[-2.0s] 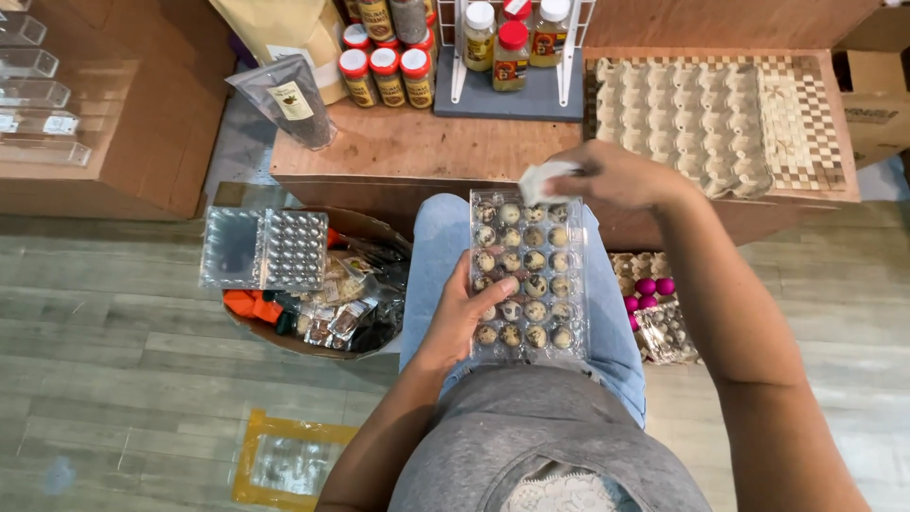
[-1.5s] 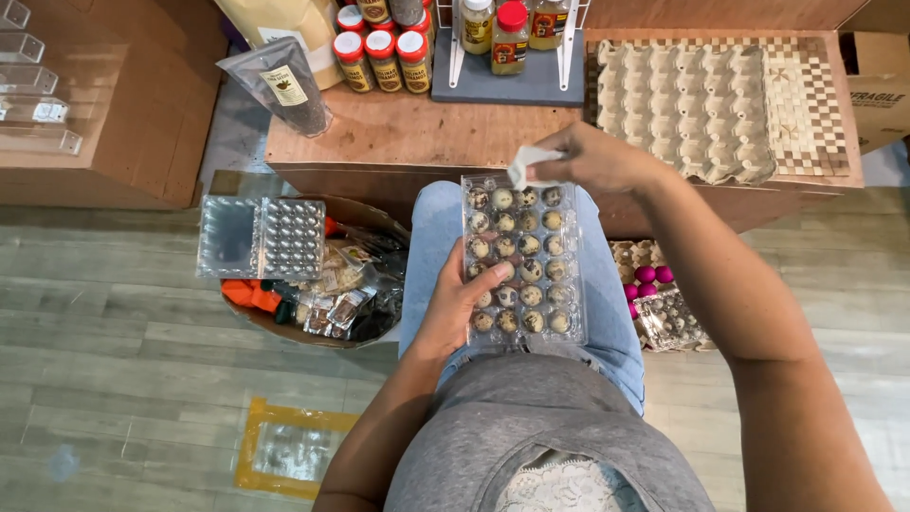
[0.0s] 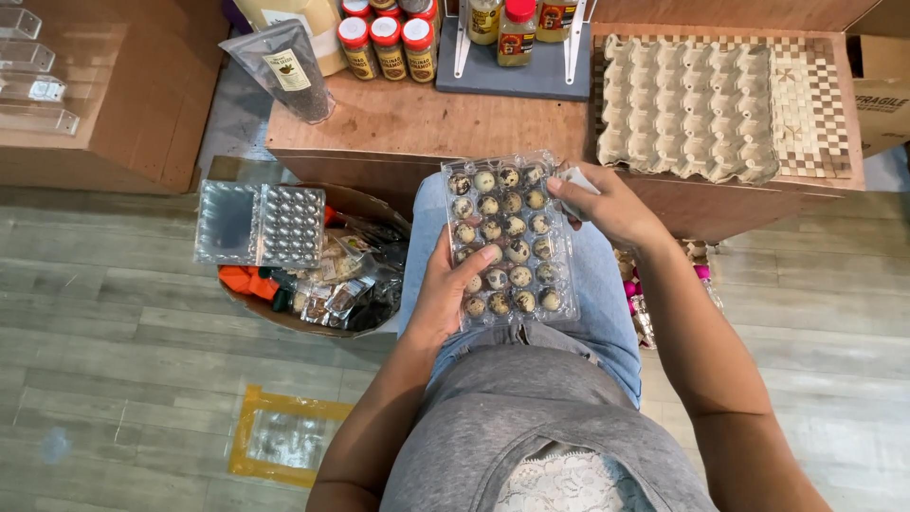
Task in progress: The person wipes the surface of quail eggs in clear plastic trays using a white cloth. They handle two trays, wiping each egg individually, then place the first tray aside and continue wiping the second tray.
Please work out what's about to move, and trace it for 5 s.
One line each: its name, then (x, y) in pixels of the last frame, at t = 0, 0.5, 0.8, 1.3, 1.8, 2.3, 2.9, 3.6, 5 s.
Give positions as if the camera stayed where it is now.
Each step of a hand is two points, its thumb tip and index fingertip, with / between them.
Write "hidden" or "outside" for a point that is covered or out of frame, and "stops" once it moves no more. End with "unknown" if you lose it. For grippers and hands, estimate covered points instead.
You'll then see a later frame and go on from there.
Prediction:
clear plastic tray of quail eggs: (509, 239) (506, 237) (497, 235) (485, 228) (478, 222) (460, 210) (474, 203) (487, 196) (513, 243)
white cloth: (577, 185) (573, 190) (570, 217) (568, 230) (565, 245) (554, 261) (548, 266) (538, 277) hidden
left hand: (493, 250)/(476, 217) (493, 249)/(472, 217) (484, 242)/(464, 213) (480, 236)/(459, 211) (465, 228)/(445, 208) (454, 228)/(425, 214) (468, 221)/(437, 204) (481, 221)/(451, 208) (461, 227)/(461, 215)
right hand: (553, 183)/(554, 195) (544, 182)/(549, 194) (539, 219)/(546, 226) (537, 226)/(545, 243) (537, 244)/(544, 261) (525, 256)/(530, 267) (523, 259)/(529, 269) (506, 272)/(513, 279) (508, 164)/(498, 120)

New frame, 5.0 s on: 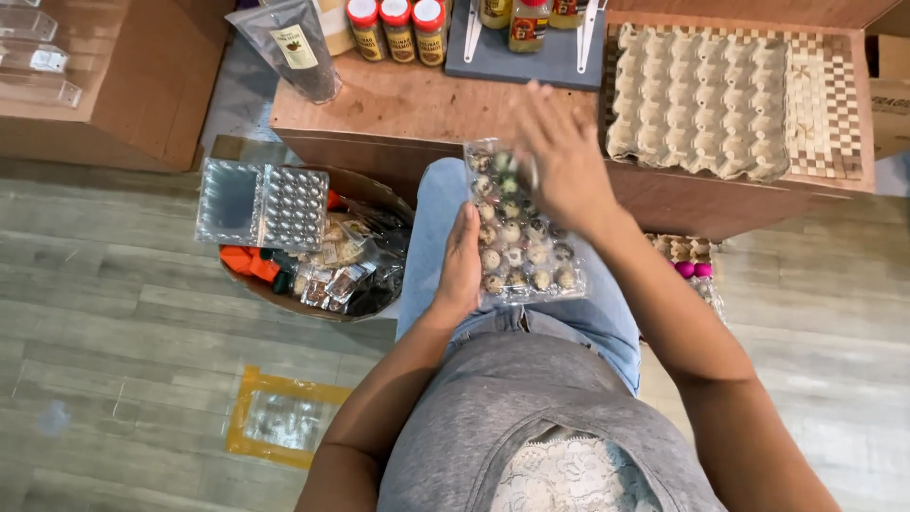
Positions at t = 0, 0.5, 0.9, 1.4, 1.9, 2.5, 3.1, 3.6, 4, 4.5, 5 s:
clear plastic tray of quail eggs: (520, 228) (502, 205) (520, 215) (499, 204) (501, 184) (494, 127) (469, 106) (439, 102) (444, 93) (442, 112) (435, 95)
white cloth: hidden (542, 225) (571, 164) (564, 233) (558, 194) (558, 126) (531, 79) (501, 92) (445, 137) (411, 145) (560, 157)
left hand: (468, 210)/(468, 198) (454, 199)/(451, 196) (468, 206)/(460, 202) (443, 200)/(440, 201) (477, 165)/(453, 174) (480, 109)/(472, 110) (462, 110)/(441, 126) (421, 100)/(419, 102) (434, 76)/(442, 62) (442, 87)/(456, 70) (556, 81)/(555, 81)
right hand: (519, 146)/(511, 101) (521, 208)/(526, 153) (576, 139)/(551, 138) (565, 207)/(535, 191) (565, 164)/(537, 171) (543, 125)/(539, 126) (516, 89)/(524, 66) (482, 83)/(485, 87) (432, 125)/(441, 125) (403, 137)/(412, 131) (541, 139)/(550, 138)

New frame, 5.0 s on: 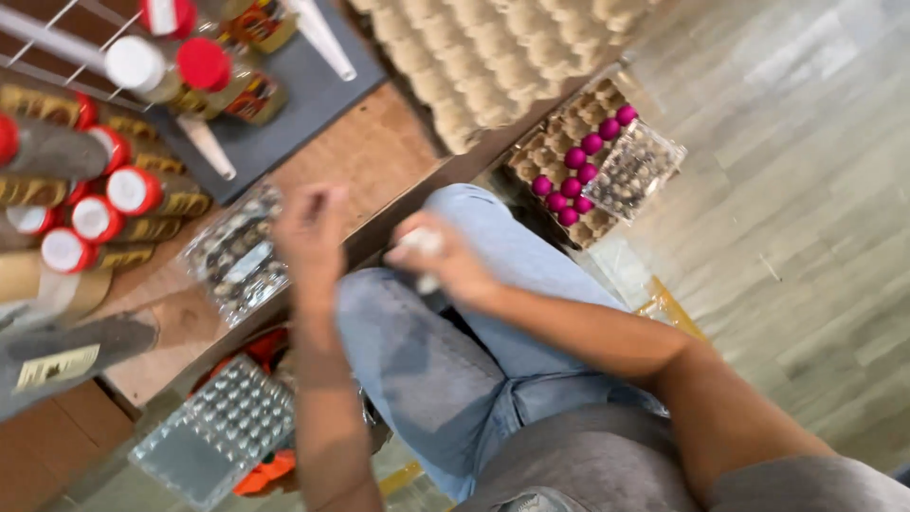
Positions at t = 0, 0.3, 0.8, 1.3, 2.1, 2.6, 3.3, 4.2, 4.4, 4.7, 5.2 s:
clear plastic tray of quail eggs: (634, 169) (634, 169) (625, 171) (637, 160) (642, 156) (639, 160) (447, 284) (371, 242) (374, 221) (365, 217) (366, 207)
white cloth: (422, 249) (622, 190) (638, 201) (659, 185) (666, 182) (698, 191) (526, 302) (447, 222) (369, 228) (358, 202) (374, 261)
left hand: (342, 190)/(341, 189) (586, 170)/(583, 155) (591, 194)/(583, 185) (602, 190)/(593, 180) (594, 195)/(584, 184) (604, 220)/(579, 183) (435, 375)/(409, 327) (385, 298)/(352, 272) (386, 273)/(362, 247) (377, 262)/(357, 235) (377, 254)/(358, 238)
right hand: (389, 256)/(395, 234) (603, 185)/(602, 177) (627, 182)/(639, 193) (634, 173)/(652, 179) (649, 168)/(658, 166) (660, 190)/(676, 162) (483, 325)/(495, 255) (424, 196)/(402, 182) (349, 199)/(328, 172) (363, 192)/(328, 180) (385, 248)/(358, 253)

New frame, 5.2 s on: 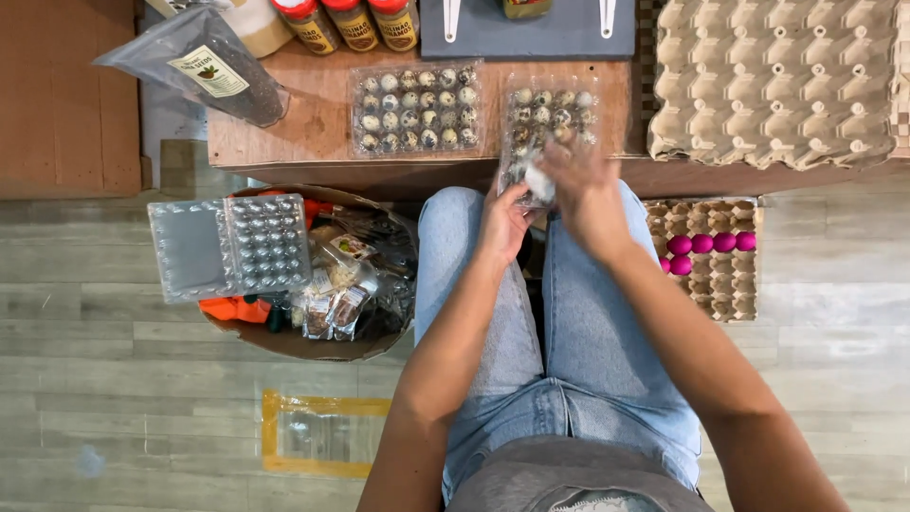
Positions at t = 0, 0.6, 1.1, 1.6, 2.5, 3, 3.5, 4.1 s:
white cloth: (540, 181) (506, 180) (532, 186) (515, 102) (527, 171) (562, 80) (543, 83) (518, 163)
left hand: (527, 183)/(516, 161) (466, 167)/(513, 162) (487, 160)/(504, 150) (500, 159)/(500, 144) (503, 164)/(505, 142) (500, 166)/(502, 142) (503, 166)/(503, 144) (482, 167)/(502, 161)
right hand: (558, 177)/(535, 164) (513, 198)/(505, 196) (536, 204)/(534, 200) (503, 139)/(497, 105) (509, 213)/(514, 174) (545, 106)/(561, 78) (557, 120)/(542, 80) (502, 206)/(495, 173)

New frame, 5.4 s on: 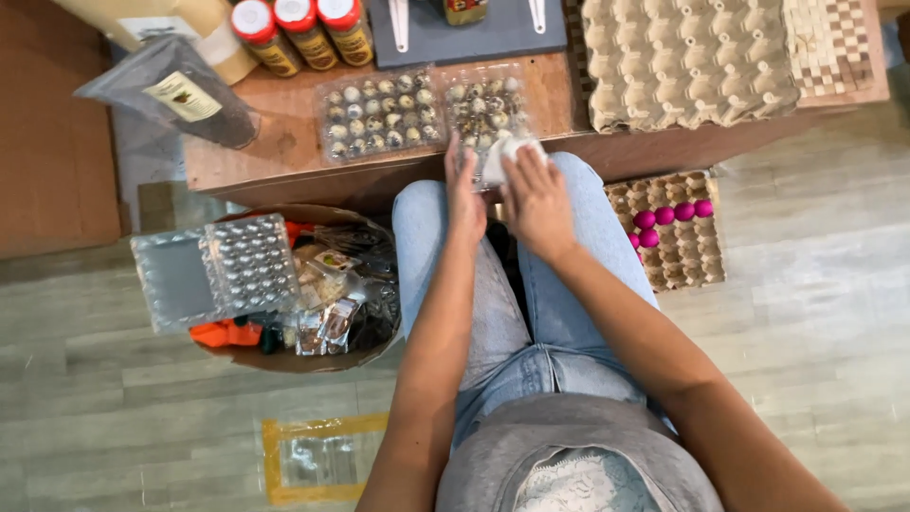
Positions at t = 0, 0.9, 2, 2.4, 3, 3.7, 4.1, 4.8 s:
clear plastic tray of quail eggs: (489, 125) (542, 228) (495, 258) (521, 261) (531, 274) (558, 285) (558, 293) (589, 300)
white cloth: (509, 158) (534, 300) (569, 300) (590, 205) (601, 225) (640, 216) (540, 166) (596, 176)
left hand: (468, 147)/(451, 132) (481, 281)/(480, 247) (453, 329)/(432, 278) (473, 327)/(451, 280) (510, 342)/(464, 285) (520, 346)/(479, 284) (518, 356)/(479, 287) (531, 361)/(506, 290)
right hand: (501, 187)/(500, 156) (545, 345)/(523, 306) (581, 349)/(571, 292) (597, 247)/(592, 192) (605, 258)/(581, 203) (680, 207)/(606, 227) (594, 166)/(571, 194) (619, 192)/(602, 152)

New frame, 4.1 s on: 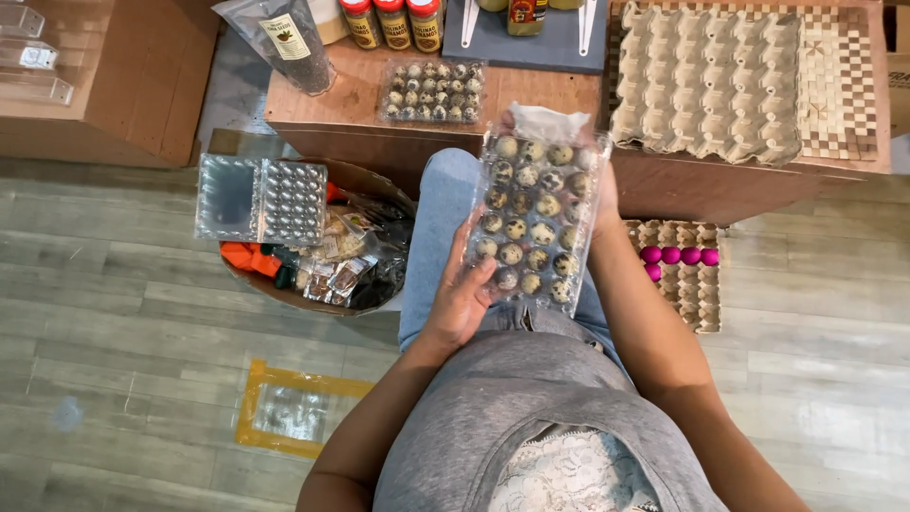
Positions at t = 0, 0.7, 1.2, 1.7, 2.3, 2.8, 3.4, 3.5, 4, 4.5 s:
clear plastic tray of quail eggs: (537, 219) (563, 232) (557, 223) (549, 222) (536, 208) (532, 207) (533, 199) (538, 201) (543, 213) (547, 219)
white cloth: (547, 122) (593, 146) (512, 130) (480, 190) hidden hidden hidden hidden (475, 193) (490, 225)
left hand: (492, 259)/(475, 206) (503, 271)/(497, 217) (492, 259)/(485, 211) (487, 258)/(470, 208) (488, 249)/(467, 200) (486, 253)/(465, 202) (484, 253)/(465, 201) (494, 250)/(476, 200) (495, 257)/(480, 204) (464, 238)/(488, 208)
right hand: (591, 132)/(568, 150) (609, 160)/(603, 129) (575, 148)/(565, 132) (599, 198)/(591, 180) (580, 179)/(574, 160) (572, 182)/(569, 166) (557, 211)/(548, 205) (560, 208)/(548, 201) (573, 196)/(552, 189) (576, 218)/(591, 181)

